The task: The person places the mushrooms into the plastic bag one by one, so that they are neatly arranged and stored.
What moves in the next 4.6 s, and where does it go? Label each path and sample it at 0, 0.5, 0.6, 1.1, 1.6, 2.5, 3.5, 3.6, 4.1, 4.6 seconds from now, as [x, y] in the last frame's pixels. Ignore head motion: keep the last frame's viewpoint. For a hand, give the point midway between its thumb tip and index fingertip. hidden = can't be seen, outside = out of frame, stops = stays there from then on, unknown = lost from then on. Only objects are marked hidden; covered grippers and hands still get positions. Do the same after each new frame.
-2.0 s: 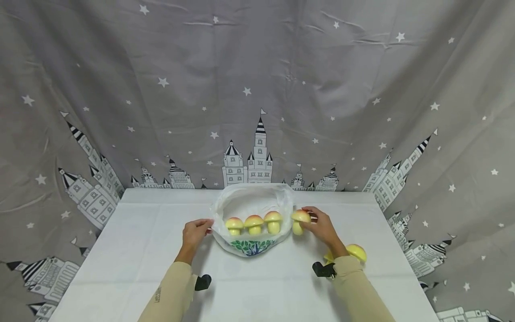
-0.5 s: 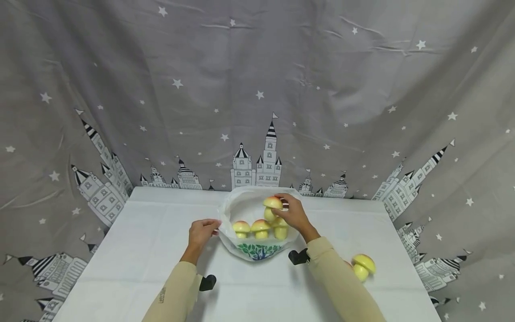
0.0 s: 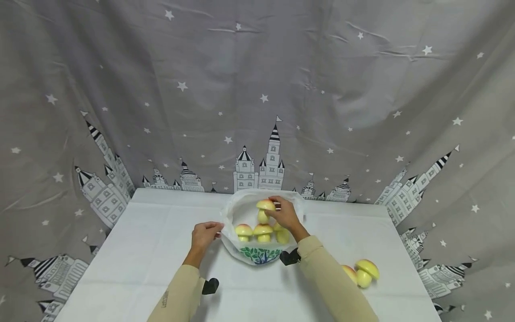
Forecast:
yellow toy mushroom: [265, 210] [253, 209] [252, 209] [247, 211] stops
right hand: [258, 204] [247, 203] [246, 203] [240, 206] [237, 210] [246, 209] [289, 218] [294, 221] [313, 237] [325, 254]

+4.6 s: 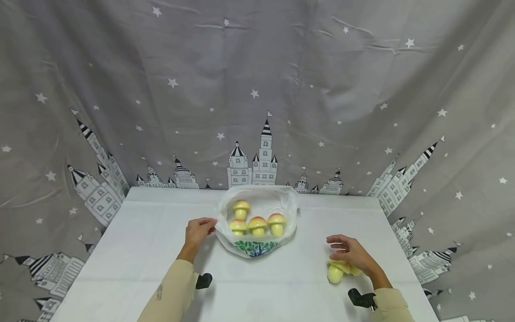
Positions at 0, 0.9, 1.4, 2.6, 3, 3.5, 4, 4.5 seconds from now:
yellow toy mushroom: [337, 270] [335, 266] [328, 258] [323, 254] [317, 247] [312, 239] [308, 231] [297, 221]
right hand: [318, 246] [319, 259] [314, 249] [312, 245] [307, 239] [302, 233] [300, 226] [289, 216]

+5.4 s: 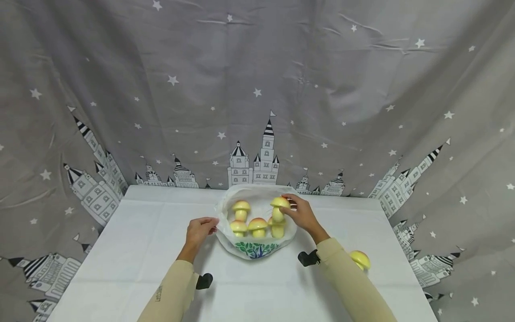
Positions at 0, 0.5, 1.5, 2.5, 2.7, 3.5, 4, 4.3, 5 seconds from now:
yellow toy mushroom: [279, 207] [270, 202] [260, 203] [256, 208] stops
right hand: [272, 202] [261, 197] [251, 198] [249, 203] [248, 204] [270, 201] [294, 207] [307, 212] [330, 230]

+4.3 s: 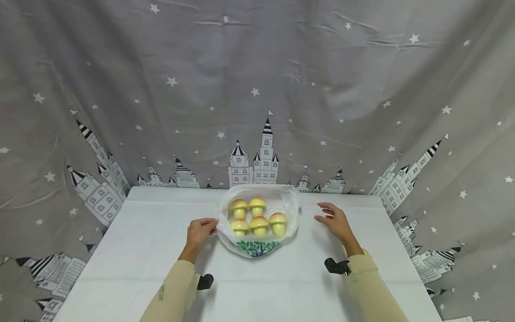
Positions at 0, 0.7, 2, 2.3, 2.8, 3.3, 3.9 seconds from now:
yellow toy mushroom: [358, 259] [358, 259] [358, 259] [358, 260] [355, 259] [346, 251] [331, 242]
right hand: [307, 209] [330, 227] [346, 249] [347, 250] [343, 247] [336, 243] [322, 236]

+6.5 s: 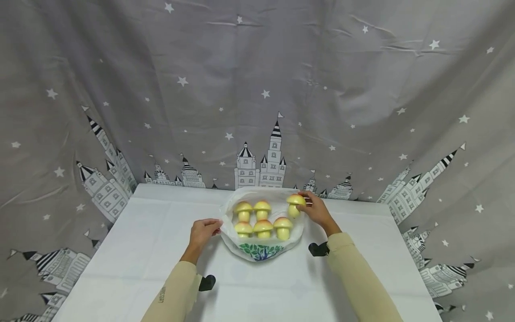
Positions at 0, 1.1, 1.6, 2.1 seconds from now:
yellow toy mushroom: [295, 204] [281, 204] stops
right hand: [288, 199] [272, 199] stops

